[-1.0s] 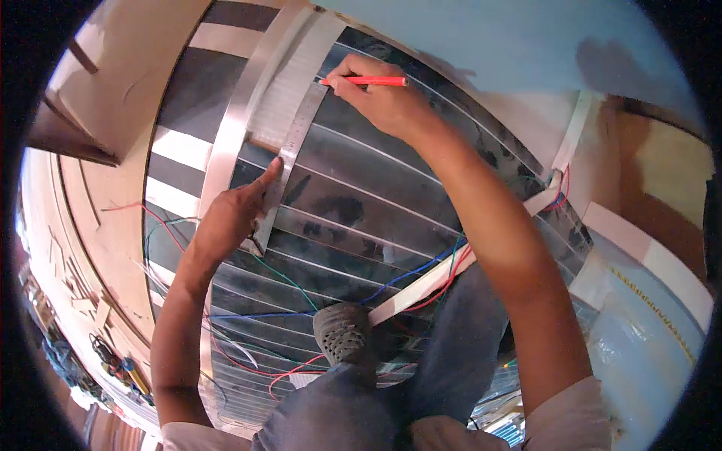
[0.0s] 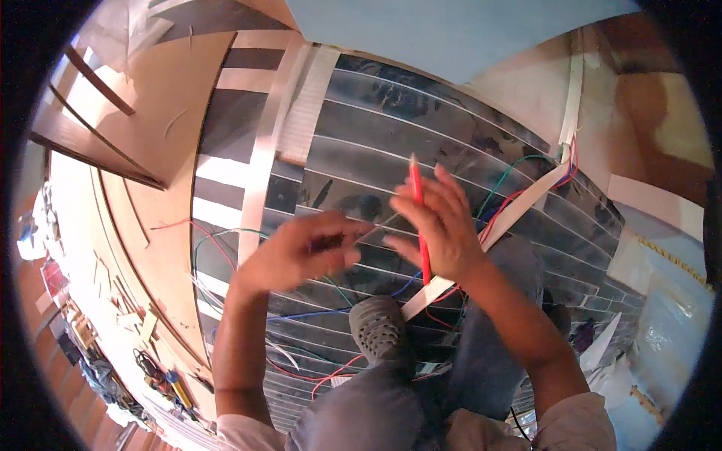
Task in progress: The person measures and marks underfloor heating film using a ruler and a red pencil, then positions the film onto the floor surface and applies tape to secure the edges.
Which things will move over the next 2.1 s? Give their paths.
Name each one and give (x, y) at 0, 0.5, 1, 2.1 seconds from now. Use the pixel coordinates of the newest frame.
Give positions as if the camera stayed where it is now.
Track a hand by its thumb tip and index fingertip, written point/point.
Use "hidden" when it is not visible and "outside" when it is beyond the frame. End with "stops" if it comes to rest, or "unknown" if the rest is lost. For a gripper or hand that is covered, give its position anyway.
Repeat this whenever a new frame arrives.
red pencil: (421, 220) (403, 143) (416, 133) (443, 125)
metal try square ruler: (372, 229) (366, 130) (364, 122) (381, 128)
left hand: (351, 252)/(361, 228) (308, 143)/(298, 125) (316, 148)/(302, 121) (330, 128)/(301, 119)
right hand: (399, 230)/(400, 201) (387, 148)/(394, 127) (394, 122)/(391, 113) (429, 127)/(430, 126)

